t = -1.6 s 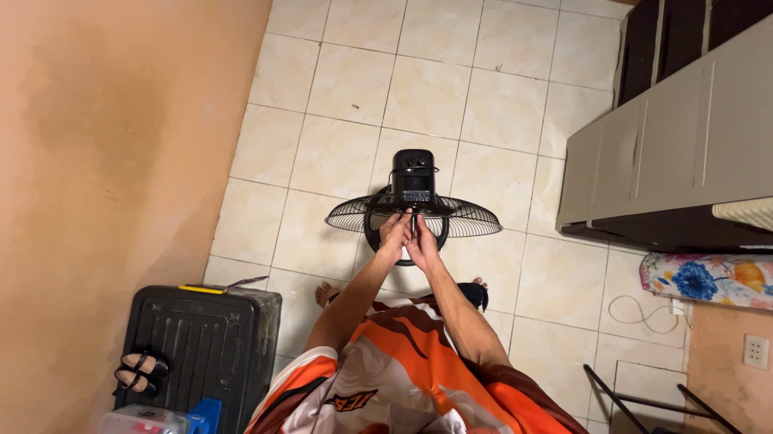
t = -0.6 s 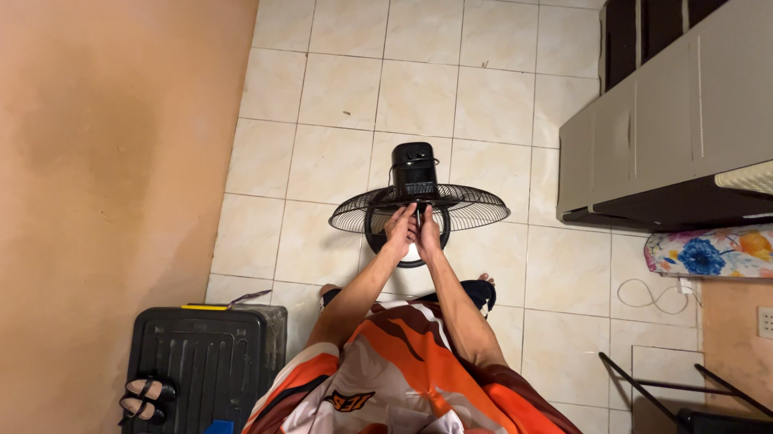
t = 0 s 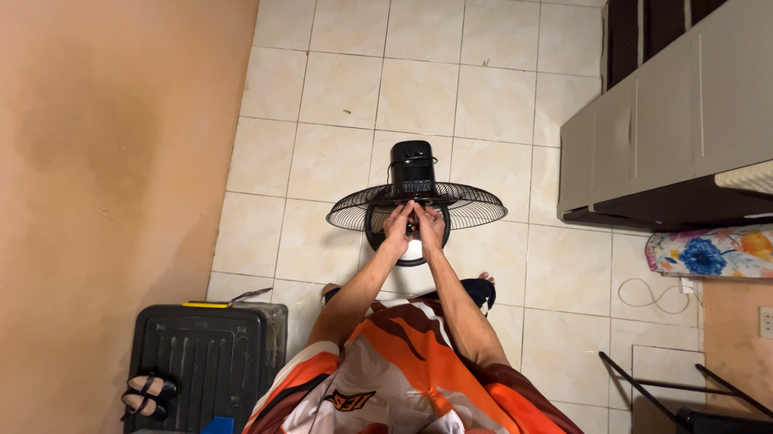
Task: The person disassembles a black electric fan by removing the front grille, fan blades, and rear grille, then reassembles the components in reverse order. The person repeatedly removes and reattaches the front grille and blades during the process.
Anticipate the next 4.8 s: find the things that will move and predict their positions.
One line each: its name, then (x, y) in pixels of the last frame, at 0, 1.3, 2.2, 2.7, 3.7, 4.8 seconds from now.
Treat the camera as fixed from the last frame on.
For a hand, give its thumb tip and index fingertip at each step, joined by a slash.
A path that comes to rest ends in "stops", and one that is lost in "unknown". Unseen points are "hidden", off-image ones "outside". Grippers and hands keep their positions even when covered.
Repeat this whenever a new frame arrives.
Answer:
left hand: (412, 201)/(411, 207) (413, 201)/(412, 202) (415, 201)/(414, 205) (417, 200)/(414, 208) (416, 197)/(414, 205) (414, 226)/(407, 222)
right hand: (418, 205)/(423, 208) (428, 204)/(417, 205) (428, 204)/(407, 210) (426, 202)/(415, 204) (420, 201)/(417, 209) (413, 201)/(421, 203)

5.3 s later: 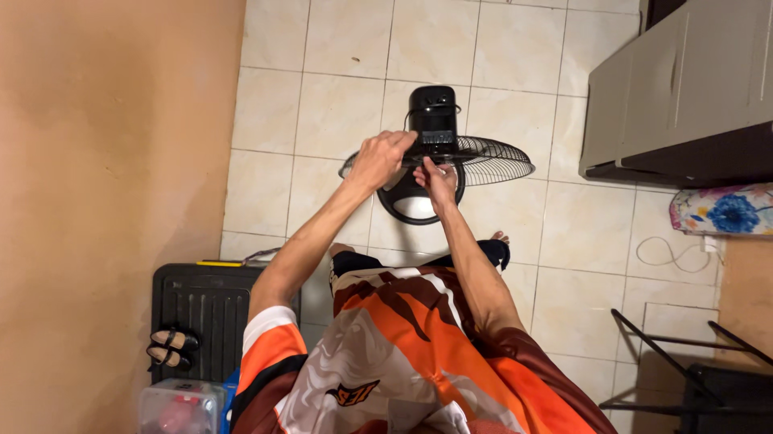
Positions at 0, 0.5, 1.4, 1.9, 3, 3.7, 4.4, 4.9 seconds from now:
right hand: (426, 159)/(434, 165) (437, 157)/(424, 164) (443, 162)/(417, 167) (440, 161)/(425, 162) (436, 162)/(425, 161) (439, 165)/(426, 166) (438, 165)/(429, 166) (440, 166)/(418, 168)

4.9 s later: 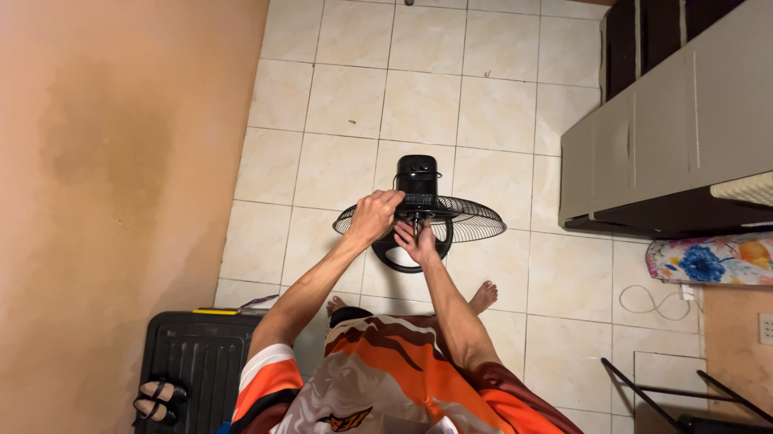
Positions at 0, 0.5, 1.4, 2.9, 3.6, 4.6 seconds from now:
left hand: (389, 211)/(401, 195) (387, 211)/(399, 195) (389, 212)/(400, 198) (386, 215)/(398, 201) (385, 215)/(397, 202) (403, 219)/(407, 206)
right hand: (428, 217)/(408, 219) (421, 213)/(411, 216) (424, 213)/(404, 220) (424, 215)/(410, 221) (400, 222)/(398, 225) (398, 224)/(407, 228)

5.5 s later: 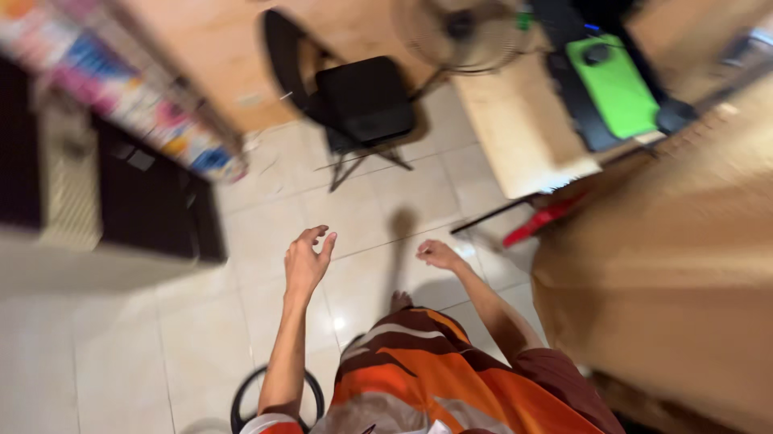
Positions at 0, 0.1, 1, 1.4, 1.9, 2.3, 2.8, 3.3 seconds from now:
translucent fan blade with black hub: (459, 24) (459, 24) (459, 24) (473, 28) outside outside (347, 203) outside
left hand: (334, 235)/(326, 228) (364, 206)/(355, 198) (450, 55)/(447, 55) (452, 53)/(449, 53) outside outside (397, 213)/(367, 217) (372, 425)/outside
right hand: (410, 255)/(413, 250) (432, 229)/(433, 225) (462, 24)/outside (465, 31)/(469, 9) outside outside (326, 167)/(327, 220) (305, 428)/outside

